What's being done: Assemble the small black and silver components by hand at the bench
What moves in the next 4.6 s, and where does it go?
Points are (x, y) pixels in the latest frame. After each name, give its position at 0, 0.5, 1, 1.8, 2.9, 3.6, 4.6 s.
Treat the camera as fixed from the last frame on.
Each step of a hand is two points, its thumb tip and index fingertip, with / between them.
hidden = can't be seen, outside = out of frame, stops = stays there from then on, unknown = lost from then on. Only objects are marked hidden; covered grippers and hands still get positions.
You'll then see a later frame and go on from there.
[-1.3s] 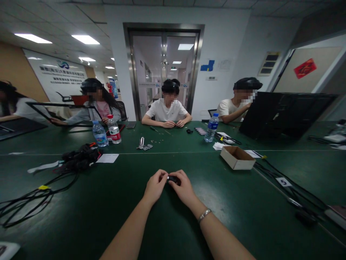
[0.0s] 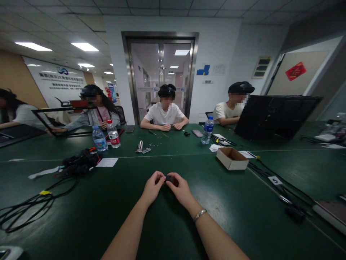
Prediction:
left hand: (164, 177)/(164, 179) (167, 181)/(166, 176) (166, 177)/(166, 179) (165, 176)/(166, 182) (166, 179)/(167, 181) (165, 175)/(165, 186) (167, 177)/(167, 182)
right hand: (167, 182)/(167, 176) (170, 177)/(169, 178) stops

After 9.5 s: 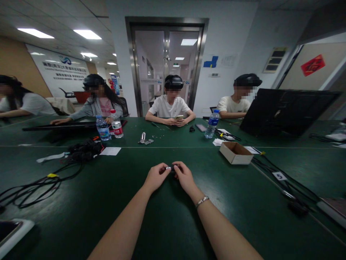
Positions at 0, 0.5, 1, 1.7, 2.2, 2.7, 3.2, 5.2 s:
left hand: (170, 169)/(170, 171) (170, 167)/(169, 173) (169, 166)/(168, 174) (168, 164)/(165, 176) (168, 168)/(169, 166) (168, 166)/(169, 157) (167, 163)/(168, 163) unknown
right hand: (174, 166)/(173, 165) (174, 166)/(172, 165) (174, 167)/(172, 165) (173, 168)/(171, 165) (173, 166)/(172, 166) (175, 164)/(172, 169) (171, 168)/(171, 165) (165, 183)/(162, 182)

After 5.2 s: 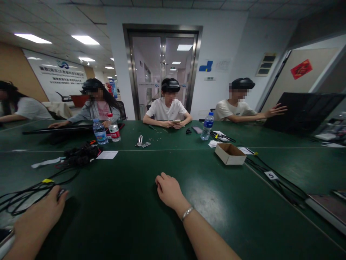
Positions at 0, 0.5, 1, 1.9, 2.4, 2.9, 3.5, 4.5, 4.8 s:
black plastic connector housing: hidden hidden hidden (170, 180) (177, 172) (175, 176) stops
right hand: (160, 185)/(158, 185) (167, 183)/(164, 182) (166, 181)/(164, 181) (168, 187)/(169, 177) (173, 175)/(172, 171) (170, 180)/(170, 173) stops

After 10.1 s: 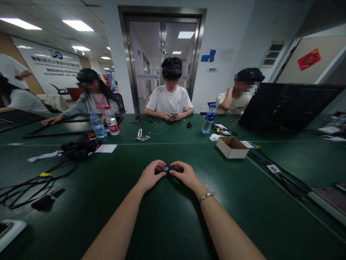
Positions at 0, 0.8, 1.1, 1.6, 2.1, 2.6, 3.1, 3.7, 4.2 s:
left hand: (165, 174)/(165, 166) (166, 169)/(166, 168) (165, 169)/(165, 171) (163, 164)/(163, 172) (164, 167)/(165, 170) stops
right hand: (171, 171)/(170, 167) (171, 171)/(170, 167) (171, 172)/(170, 167) (171, 171)/(170, 167) (171, 170)/(170, 166) (172, 173)/(171, 164) (173, 164)/(174, 173) (171, 167)/(173, 170) (171, 169)/(172, 165)

